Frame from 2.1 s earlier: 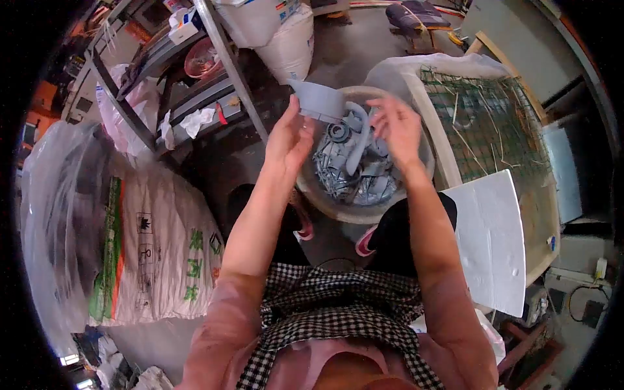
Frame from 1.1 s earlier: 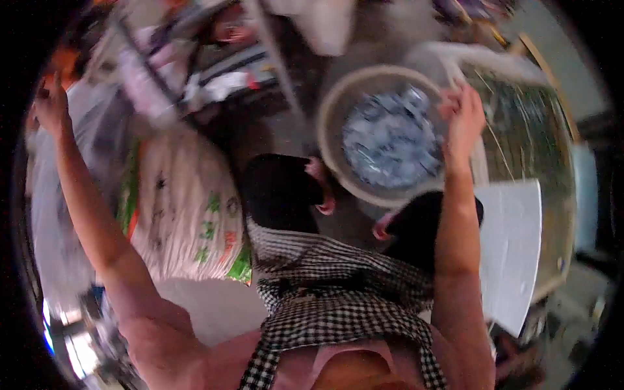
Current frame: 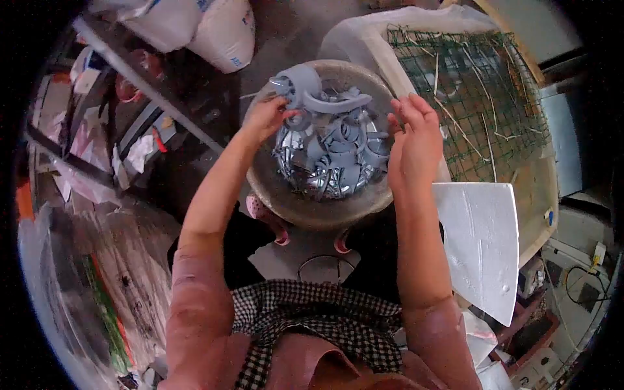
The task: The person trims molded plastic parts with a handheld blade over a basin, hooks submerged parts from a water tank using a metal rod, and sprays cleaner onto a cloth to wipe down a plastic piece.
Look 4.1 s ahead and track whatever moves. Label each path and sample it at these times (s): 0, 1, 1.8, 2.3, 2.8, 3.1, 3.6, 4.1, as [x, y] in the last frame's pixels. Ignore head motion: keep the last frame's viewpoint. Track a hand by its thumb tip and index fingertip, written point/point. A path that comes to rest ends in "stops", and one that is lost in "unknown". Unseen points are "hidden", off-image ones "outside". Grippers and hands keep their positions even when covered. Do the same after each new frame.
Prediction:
gray plastic jug top with handle: [302, 86] [288, 137] [249, 136] [147, 154] [137, 163] [175, 162] [281, 176] [293, 186]
left hand: [286, 98]/[290, 96] [295, 210]/[273, 172] [238, 168]/[215, 135] [110, 203]/[115, 189] [111, 195]/[126, 180] [143, 184]/[167, 184] [217, 194]/[259, 200] [230, 196]/[272, 199]
right hand: [410, 102]/[411, 94] [310, 144]/[328, 108] [267, 151]/[278, 118] [167, 148]/[171, 141] [151, 141]/[158, 143] [211, 165]/[217, 160] [321, 187]/[315, 174] [315, 192]/[310, 171]

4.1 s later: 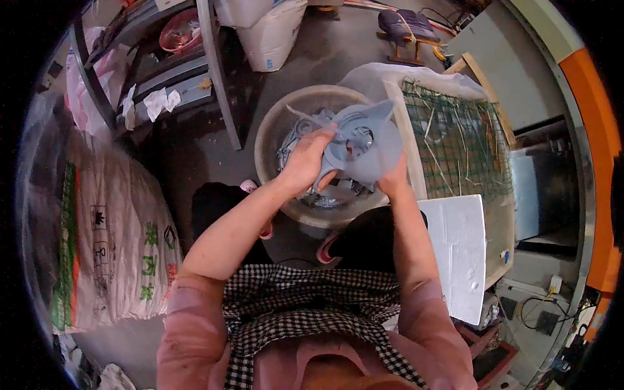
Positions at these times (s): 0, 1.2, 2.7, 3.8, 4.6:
gray plastic jug top with handle: [363, 142] [365, 139] [331, 107] [382, 132] [549, 210]
red-handled trimming knife: hidden hidden hidden [388, 160] [527, 238]
left hand: [329, 128]/[347, 146] [336, 125]/[347, 150] [305, 103]/[323, 116] [373, 160]/[358, 162] [364, 155]/[366, 151]
right hand: [368, 156]/[368, 141] [349, 145]/[359, 132] [379, 129]/[386, 136] [403, 121]/[389, 124] [546, 206]/[539, 208]

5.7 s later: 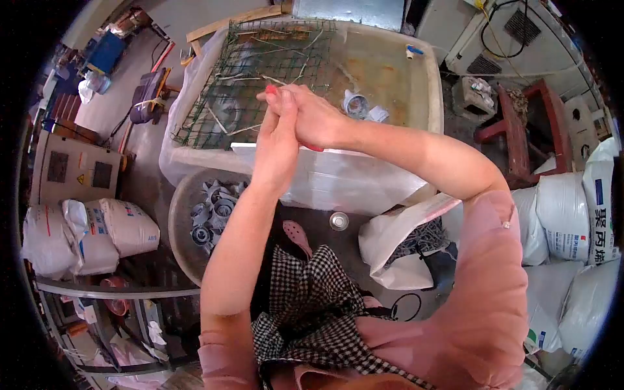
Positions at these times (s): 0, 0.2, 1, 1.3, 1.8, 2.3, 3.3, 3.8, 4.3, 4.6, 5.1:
gray plastic jug top with handle: [356, 105] [356, 105] [356, 105] [356, 105] [352, 123] [344, 119] hidden hidden hidden hidden hidden
gray plastic jug top with handle: [377, 115] [377, 115] [377, 115] [377, 115] [377, 115] [377, 115] [377, 115] [377, 115] [377, 115] [393, 122] [400, 115]
red-handled trimming knife: [273, 92] [253, 123] [197, 242] [172, 250] [183, 235] [177, 258] [189, 246] [185, 250] [198, 230] stops
long metal hook rod: [276, 81] [276, 81] [351, 127] [397, 125] [471, 147] [456, 145] [397, 128] [432, 122] [497, 169] [491, 164] [490, 168]
left hand: [280, 94]/[299, 96] [248, 127]/[267, 139] [195, 246]/[210, 250] [166, 252]/[181, 253] [176, 238]/[190, 239] [173, 258]/[186, 261] [185, 248]/[198, 252] [182, 250]/[195, 253] [193, 230]/[206, 235] stops
right hand: [266, 103]/[262, 89] [329, 88]/[317, 107] [421, 165]/[418, 157] [471, 160]/[473, 162] [529, 171]/[533, 175] [502, 161]/[509, 167] [425, 135]/[433, 138] [479, 135]/[483, 134] [555, 190]/[564, 203] [540, 188]/[546, 201] [539, 203]/[542, 215]

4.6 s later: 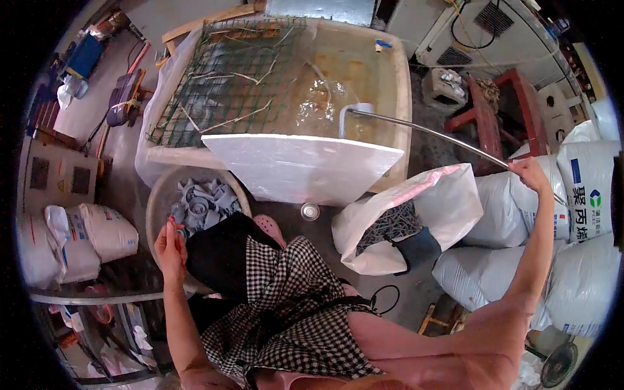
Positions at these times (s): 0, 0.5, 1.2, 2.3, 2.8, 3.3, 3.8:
gray plastic jug top with handle: [361, 110] [367, 103] [325, 93] [264, 104] hidden hidden hidden
red-handled trimming knife: [173, 222] [174, 222] [171, 223] [167, 229] [169, 230] [168, 225] [155, 238]
long metal hook rod: [458, 143] [459, 148] [429, 130] [389, 116] [373, 118] [335, 109] [390, 98]
left hand: [167, 223]/[180, 228] [170, 222]/[182, 228] [167, 224]/[177, 227] [163, 231]/[176, 234] [165, 231]/[176, 233] [164, 227]/[176, 229] [151, 239]/[164, 242]
right hand: [512, 165]/[519, 177] [512, 180]/[516, 192] [458, 145]/[463, 149] [431, 125]/[433, 125] [409, 127]/[412, 126] [350, 113]/[354, 115] [422, 102]/[431, 102]

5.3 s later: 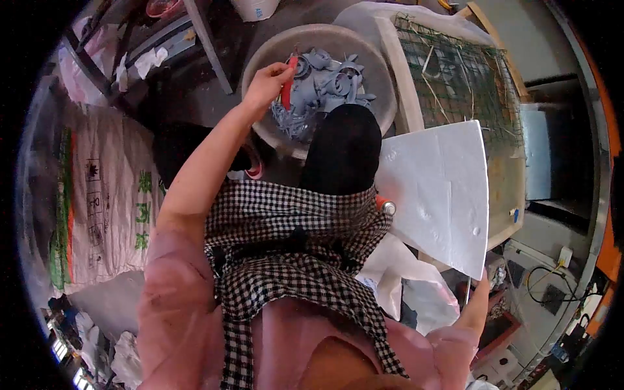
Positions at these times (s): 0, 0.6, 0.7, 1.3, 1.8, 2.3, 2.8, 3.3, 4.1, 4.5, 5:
gray plastic jug top with handle: hidden hidden hidden [309, 80] [290, 26] [300, 32] [293, 2] [307, 10] [311, 21] [308, 24] [321, 21]
red-handled trimming knife: [289, 80] [343, 29] [343, 31] [388, 26] [345, 27] [328, 56] [332, 36] [329, 35] [334, 21] [333, 23] [348, 22]
long metal hook rod: [468, 291] [467, 156] [458, 116] [458, 116] [458, 116] hidden hidden hidden hidden hidden hidden
left hand: [292, 70]/[294, 74] [339, 43]/[340, 38] [310, 35]/[315, 37] [311, 86]/[298, 84] [272, 19]/[284, 28] [267, 17]/[285, 34] [266, 22]/[263, 26] [280, 34]/[267, 40] [311, 57]/[313, 32] [315, 58]/[315, 35] [316, 56]/[317, 29]
right hand: [484, 260]/[486, 259] [326, 50]/[336, 31] [334, 47]/[334, 35] [375, 29]/[374, 28] [333, 17]/[329, 28] [317, 13]/[313, 34] [342, 6]/[329, 7] [342, 1]/[326, 5] [319, 21]/[328, 20] [318, 22]/[331, 20] [339, 13]/[350, 16]

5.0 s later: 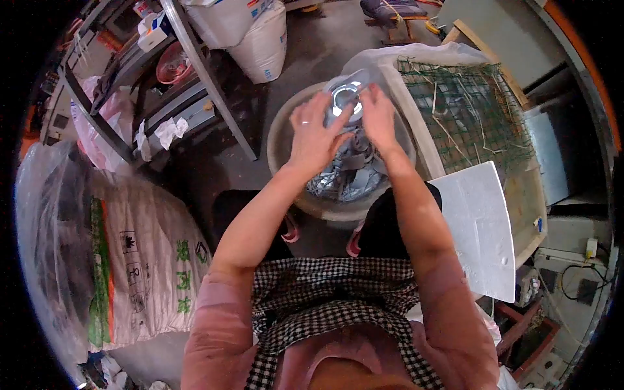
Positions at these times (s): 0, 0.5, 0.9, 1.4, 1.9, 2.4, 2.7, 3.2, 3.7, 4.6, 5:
gray plastic jug top with handle: [346, 97] [328, 85] [356, 100] [354, 96] [363, 96] [359, 98] [364, 96] stops
red-handled trimming knife: [370, 94] hidden hidden hidden hidden hidden hidden hidden [358, 140] hidden hidden
left hand: [349, 135]/[346, 110] [288, 98]/[295, 110] [314, 112]/[316, 105] [311, 105]/[316, 107] [323, 107]/[325, 103] [323, 106]/[323, 112] [331, 107]/[328, 110] [327, 106]/[326, 114] [328, 106]/[326, 110] [325, 103]/[328, 112] [321, 106]/[325, 105]
right hand: [361, 87]/[369, 86] [362, 93]/[360, 91] [348, 122]/[351, 104] [357, 120]/[354, 109] [352, 118]/[355, 103] [354, 122]/[349, 104] [355, 120]/[349, 101] [364, 121]/[356, 108] [350, 131]/[346, 125] [356, 117]/[359, 104] [365, 114]/[354, 115]

